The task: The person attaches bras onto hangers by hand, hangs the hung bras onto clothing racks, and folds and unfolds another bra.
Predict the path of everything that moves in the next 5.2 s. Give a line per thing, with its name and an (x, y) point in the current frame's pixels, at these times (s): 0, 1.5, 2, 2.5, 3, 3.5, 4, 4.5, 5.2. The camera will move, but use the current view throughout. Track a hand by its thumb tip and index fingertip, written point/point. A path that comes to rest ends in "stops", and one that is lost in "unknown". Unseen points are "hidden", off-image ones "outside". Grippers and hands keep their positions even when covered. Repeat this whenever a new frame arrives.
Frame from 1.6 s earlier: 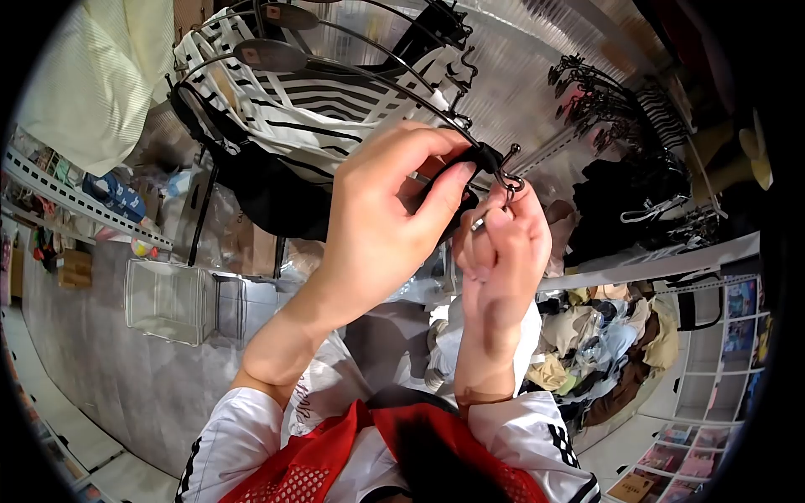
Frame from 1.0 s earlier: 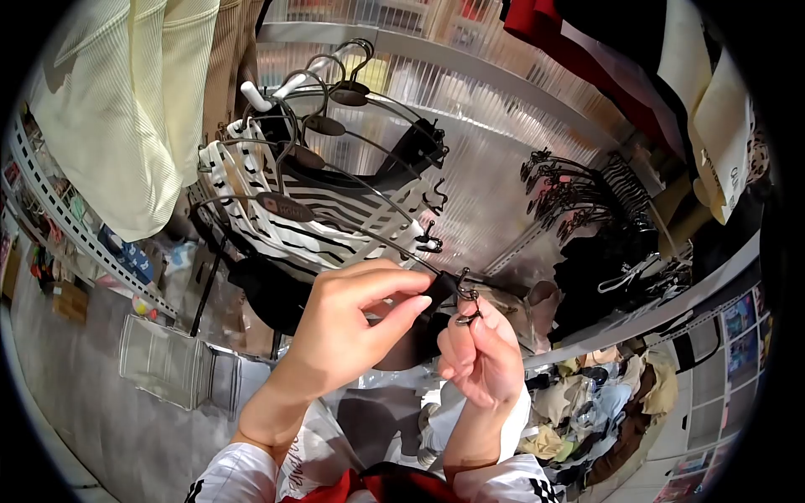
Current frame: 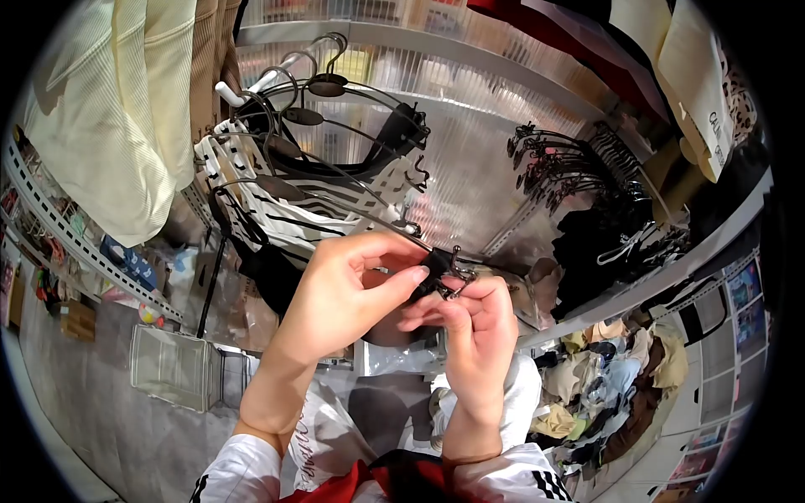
black bra: (279, 283) (372, 337) (373, 320) (386, 315) (385, 311) (394, 304) (389, 310) (390, 312) (380, 305)
black wire clip hanger: (287, 191) (298, 214) (284, 200) (299, 203) (313, 186) (314, 191) (309, 189) (305, 186) (289, 181)
left hand: (417, 274)/(420, 254) (406, 273)/(404, 244) (401, 254)/(394, 231) (417, 241)/(409, 217) (410, 240)/(401, 216) (418, 235)/(406, 210) (415, 238)/(404, 211) (422, 236)/(411, 213) (404, 231)/(399, 211)
right hand: (445, 297)/(447, 288) (500, 273)/(501, 306) (458, 264)/(470, 256) (502, 253)/(494, 269) (498, 249)/(508, 238) (496, 252)/(483, 270) (463, 248)/(441, 283) (456, 241)/(442, 236) (454, 239)/(439, 232)

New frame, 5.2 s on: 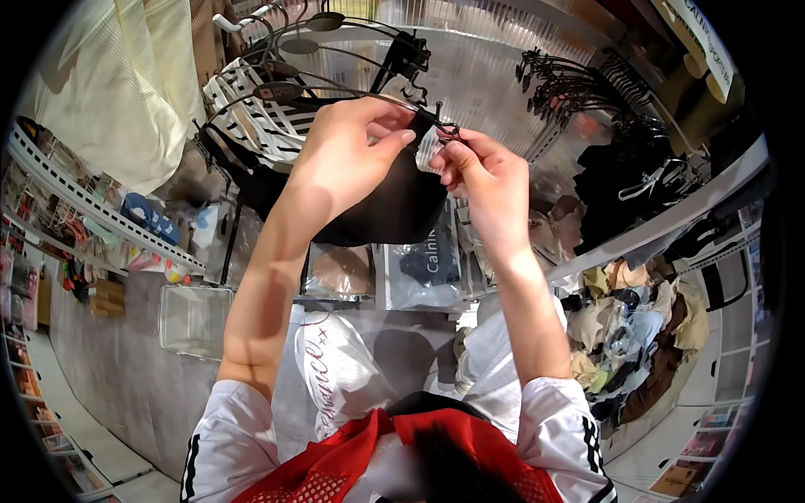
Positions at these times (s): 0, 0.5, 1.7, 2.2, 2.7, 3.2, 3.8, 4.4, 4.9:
black bra: (384, 211) (389, 221) (264, 238) (221, 266) (232, 271) (286, 232) (291, 222) (282, 210) (256, 328)
black wire clip hanger: (283, 91) (278, 97) (260, 99) (231, 118) (242, 114) (247, 108) (252, 104) (252, 109) (212, 144)
left hand: (402, 135)/(397, 118) (407, 142)/(404, 124) (218, 205)/(238, 188) (175, 231)/(174, 220) (162, 234)/(166, 223) (171, 221)/(175, 216) (191, 243)/(184, 231) (212, 248)/(212, 229) (215, 327)/(227, 293)
right hand: (454, 140)/(439, 136) (443, 140)/(427, 139) (275, 222)/(259, 200) (193, 209)/(191, 212) (196, 195)/(194, 192) (191, 215)/(186, 204) (210, 207)/(197, 208) (225, 229)/(224, 227) (239, 269)/(232, 265)

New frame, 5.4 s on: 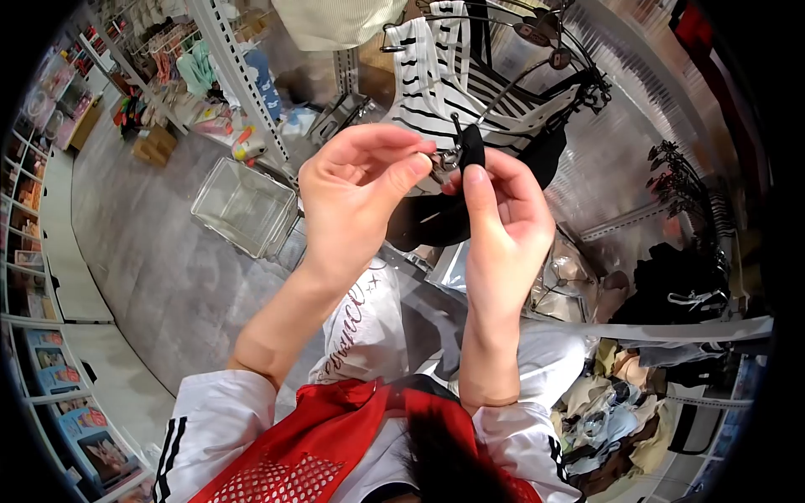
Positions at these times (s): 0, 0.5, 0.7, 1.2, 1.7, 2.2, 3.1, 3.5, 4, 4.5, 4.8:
black bra: (440, 220) (492, 167) (496, 167) (498, 170) (418, 158) (453, 158) (503, 175) (531, 266) (598, 480) (622, 489) (661, 420)
black wire clip hanger: (555, 60) (522, 47) (528, 51) (526, 51) (526, 47) (537, 52) (562, 35) (570, 221) (648, 460) (655, 491) (699, 427)
left hand: (424, 162)/(413, 136) (358, 96)/(349, 76) (359, 99)/(349, 84) (351, 89)/(344, 91) (389, 90)/(373, 78) (367, 118)/(376, 83) (419, 16)/(432, 21) (476, 194)/(481, 193) (649, 431)/(649, 434) (645, 483)/(683, 452) (651, 412)/(655, 402)
right hand: (469, 169)/(467, 156) (387, 89)/(389, 84) (391, 97)/(394, 92) (390, 96)/(396, 94) (400, 100)/(409, 106) (523, 131)/(538, 108) (622, 88)/(622, 79) (620, 266)/(626, 265) (641, 481)/(646, 483) (655, 489)/(654, 490) (698, 430)/(698, 427)

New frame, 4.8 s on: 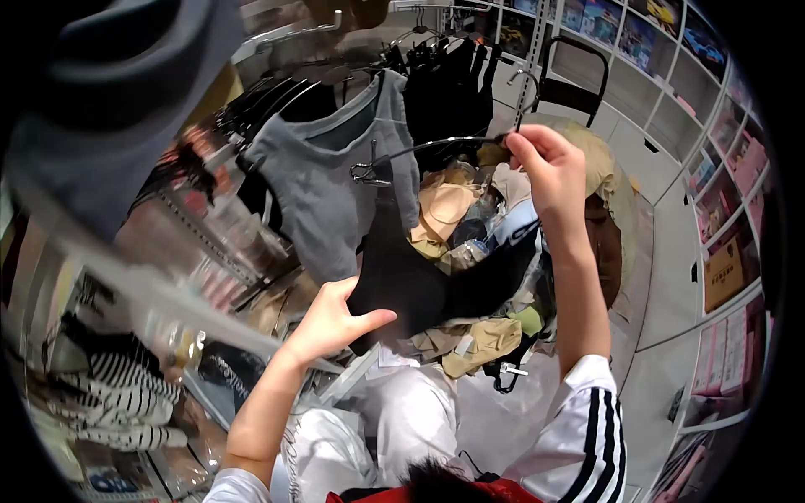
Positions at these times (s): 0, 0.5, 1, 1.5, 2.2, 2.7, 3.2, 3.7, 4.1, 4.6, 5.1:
black bra: (428, 283) (498, 18) outside hidden hidden hidden outside hidden hidden hidden hidden
black wire clip hanger: (501, 140) outside hidden hidden hidden hidden outside hidden hidden hidden hidden
gray bra on a hanger: (119, 113) (119, 113) (119, 113) (119, 113) (119, 113) (119, 113) (119, 113) (119, 113) (119, 113) (213, 37) (159, 91)
left hand: (392, 316)/(388, 290) (466, 55)/(454, 63) outside unknown
right hand: (511, 138)/(506, 137) outside unknown

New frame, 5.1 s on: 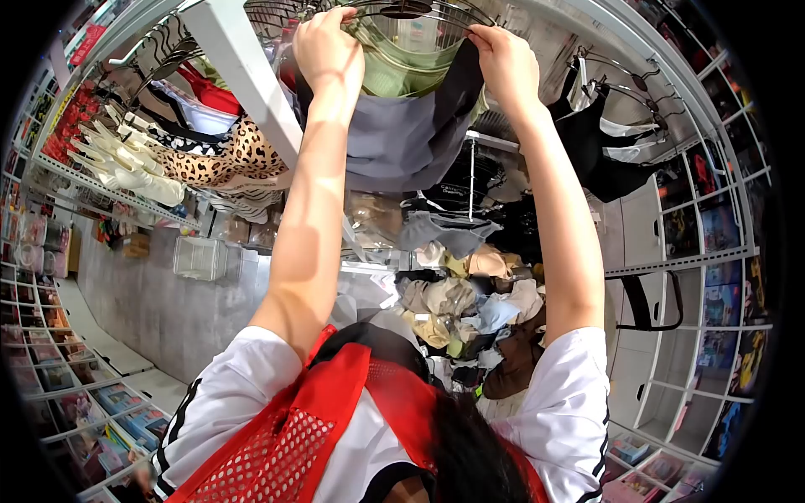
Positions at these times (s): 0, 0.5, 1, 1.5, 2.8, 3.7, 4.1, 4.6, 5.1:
gray bra on a hanger: (400, 141) (447, 149) (415, 291) (423, 227) (407, 139) (400, 130) (382, 135) stops
left hand: (332, 29)/(351, 13) (362, 69)/(383, 56) (512, 225)/(519, 203) (435, 62)/(456, 78) (350, 147)/(342, 145) (349, 137)/(346, 145) (407, 235)/(413, 230) (448, 209)/(452, 190) (384, 333)/(388, 326)
right hand: (477, 34)/(473, 29) (549, 73)/(548, 65) (441, 303)/(450, 262) (588, 156)/(611, 130) (496, 64)/(507, 48) (458, 143)/(470, 140) (506, 323)/(506, 321) (365, 445)/(363, 443) (462, 404)/(457, 403)

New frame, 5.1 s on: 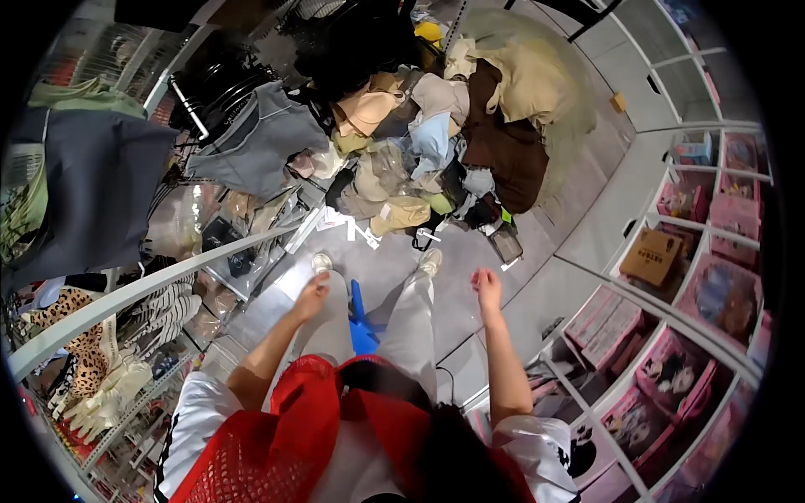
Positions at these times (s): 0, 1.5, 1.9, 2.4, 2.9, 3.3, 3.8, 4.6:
beige strapless bra: (367, 108) (364, 229) (395, 232) (389, 223) (388, 276) (392, 263) (387, 245) (389, 244)
left hand: (328, 288)/(327, 277) (362, 218)/(387, 226) (352, 245)/(363, 232) (324, 229)/(329, 231) (339, 297)/(335, 298) (375, 264)/(386, 265) (376, 253)/(382, 241) (359, 226)/(377, 218)
right hand: (480, 268)/(476, 270) (401, 198)/(399, 196) (445, 219)/(437, 212) (519, 260)/(528, 246) (516, 293)/(520, 281) (385, 276)/(390, 258) (413, 256)/(421, 247) (416, 243)/(421, 237)

